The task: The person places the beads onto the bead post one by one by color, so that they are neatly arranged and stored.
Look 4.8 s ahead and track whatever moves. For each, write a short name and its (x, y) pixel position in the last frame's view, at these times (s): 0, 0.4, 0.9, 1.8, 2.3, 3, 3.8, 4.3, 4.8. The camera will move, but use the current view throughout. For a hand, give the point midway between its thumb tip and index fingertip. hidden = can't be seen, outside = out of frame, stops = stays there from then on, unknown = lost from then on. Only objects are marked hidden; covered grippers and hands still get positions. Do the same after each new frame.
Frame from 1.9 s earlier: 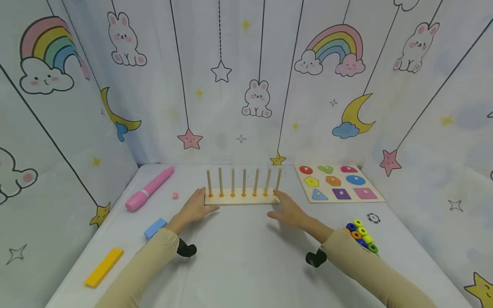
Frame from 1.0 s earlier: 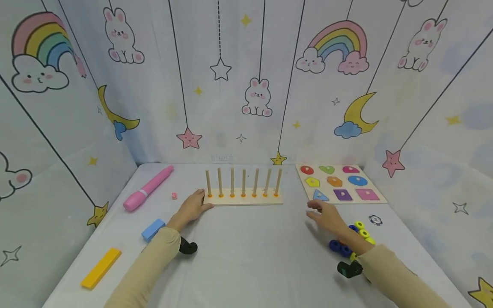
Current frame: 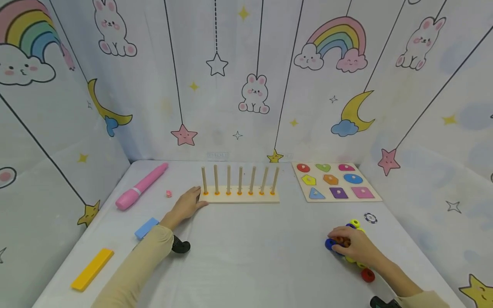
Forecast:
blue bead: (330, 244) (329, 243) (312, 208) (227, 161) (204, 166) (205, 191) stops
right hand: (332, 243) (329, 244) (311, 208) (225, 160) (201, 164) (214, 159) (311, 185) (355, 210) (350, 225)

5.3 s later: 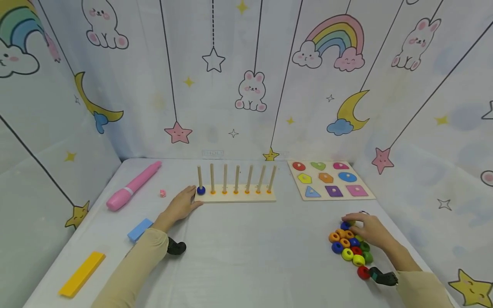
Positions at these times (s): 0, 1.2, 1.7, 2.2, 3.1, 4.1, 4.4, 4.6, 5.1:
blue bead: (345, 226) (276, 164) (229, 159) (203, 162) (201, 186) stops
right hand: (348, 225) (277, 162) (230, 157) (202, 160) (222, 159) (331, 207) (354, 216) (364, 221) (371, 237)

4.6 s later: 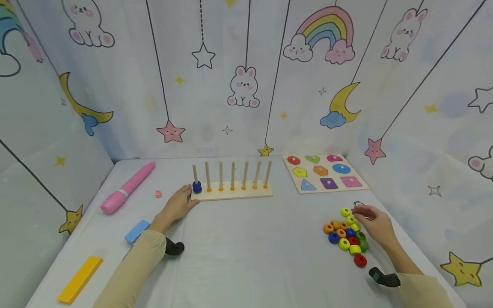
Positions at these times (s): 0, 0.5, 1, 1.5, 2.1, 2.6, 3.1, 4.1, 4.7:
blue bead: (350, 233) (350, 233) (347, 229) (338, 203) (285, 169) (234, 151) (196, 161) (196, 180) (196, 180)
right hand: (357, 212) (364, 226) (350, 229) (342, 203) (288, 169) (235, 152) (194, 160) (215, 159) (282, 176)

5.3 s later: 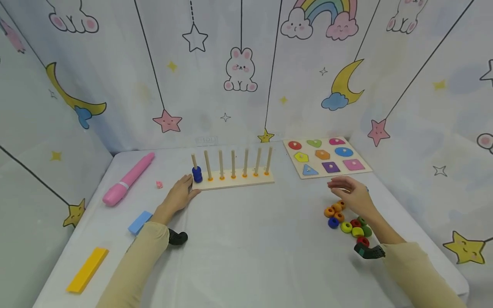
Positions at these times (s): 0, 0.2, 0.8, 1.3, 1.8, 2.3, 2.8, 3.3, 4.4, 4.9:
blue bead: (333, 222) (333, 222) (332, 222) (331, 216) (287, 176) (225, 153) (194, 152) (194, 166) stops
right hand: (334, 185) (343, 193) (333, 222) (332, 216) (289, 175) (225, 152) (191, 150) (190, 149) (284, 168) (336, 186)

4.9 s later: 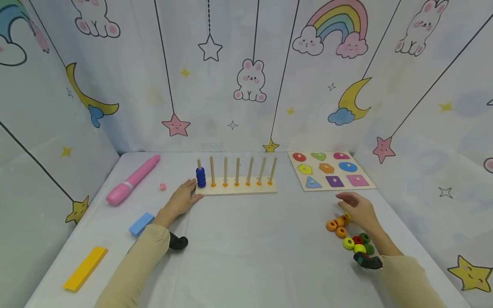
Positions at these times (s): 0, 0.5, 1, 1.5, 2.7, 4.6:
yellow bead: (351, 209) (351, 209) (349, 206) (332, 187) (211, 155) (214, 184)
right hand: (340, 199) (355, 207) (352, 205) (334, 185) (211, 153) (357, 213)

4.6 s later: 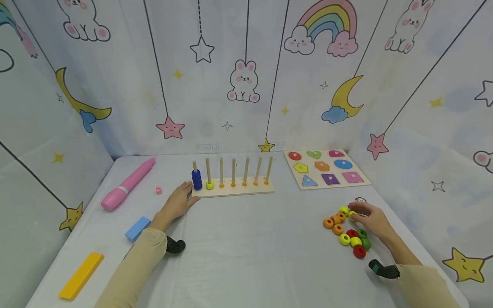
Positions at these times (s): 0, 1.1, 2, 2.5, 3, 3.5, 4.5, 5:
yellow bead: (352, 214) (298, 178) (215, 155) (205, 156) (206, 162) (209, 181) stops
right hand: (352, 209) (300, 175) (214, 153) (203, 154) (205, 153) (238, 150) (342, 198) (345, 207)

